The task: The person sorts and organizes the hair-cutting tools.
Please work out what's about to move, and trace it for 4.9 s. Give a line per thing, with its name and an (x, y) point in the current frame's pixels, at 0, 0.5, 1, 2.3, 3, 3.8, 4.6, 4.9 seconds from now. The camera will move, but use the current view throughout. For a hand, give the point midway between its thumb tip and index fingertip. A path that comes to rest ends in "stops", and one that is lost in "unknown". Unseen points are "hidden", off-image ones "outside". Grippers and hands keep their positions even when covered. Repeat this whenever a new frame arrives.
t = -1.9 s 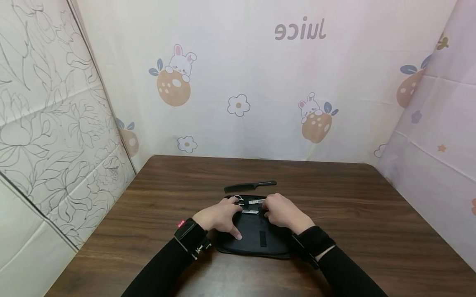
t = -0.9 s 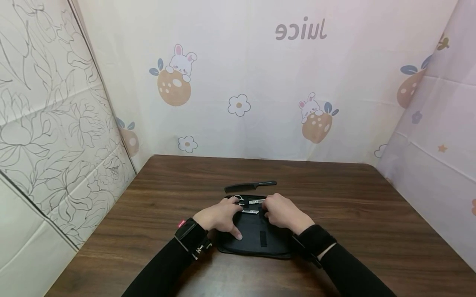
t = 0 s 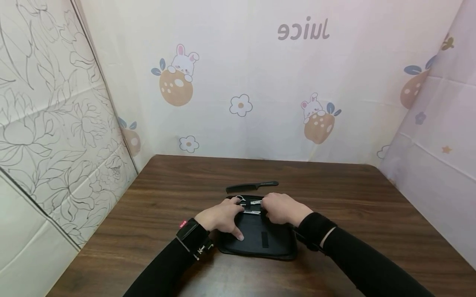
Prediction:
right hand: (274, 216) (270, 207) (266, 194) (262, 189) (265, 195) (266, 193) stops

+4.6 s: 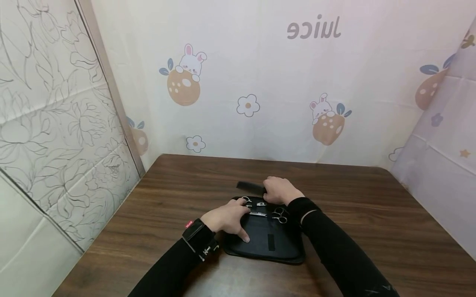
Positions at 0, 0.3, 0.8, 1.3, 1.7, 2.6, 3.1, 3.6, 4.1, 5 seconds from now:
black comb: (263, 190) (264, 188) (266, 190) (259, 195) (259, 201) (259, 210) (259, 213) (259, 216) (256, 216) (250, 215)
left hand: (258, 227) (258, 227) (257, 225) (257, 223) (263, 216) (264, 211) (263, 218) (260, 219) (256, 219) (253, 218)
right hand: (275, 196) (276, 194) (277, 194) (270, 201) (271, 206) (270, 214) (270, 218) (277, 219) (290, 215) (289, 224)

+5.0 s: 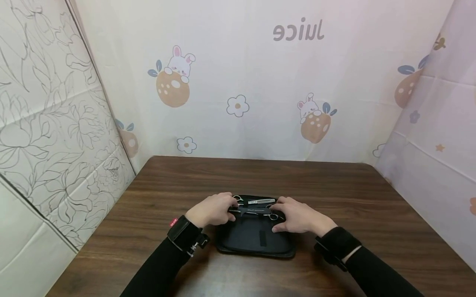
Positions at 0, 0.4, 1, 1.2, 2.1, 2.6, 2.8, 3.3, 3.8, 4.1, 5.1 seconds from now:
black comb: (241, 212) (241, 212) (238, 217) (237, 219) (232, 225) (228, 230) (228, 230) (230, 234) (232, 234) (233, 234) (238, 235)
left hand: (243, 215) (243, 215) (239, 220) (237, 222) (231, 230) (228, 234) (228, 235) (230, 238) (233, 239) (233, 238) (239, 241)

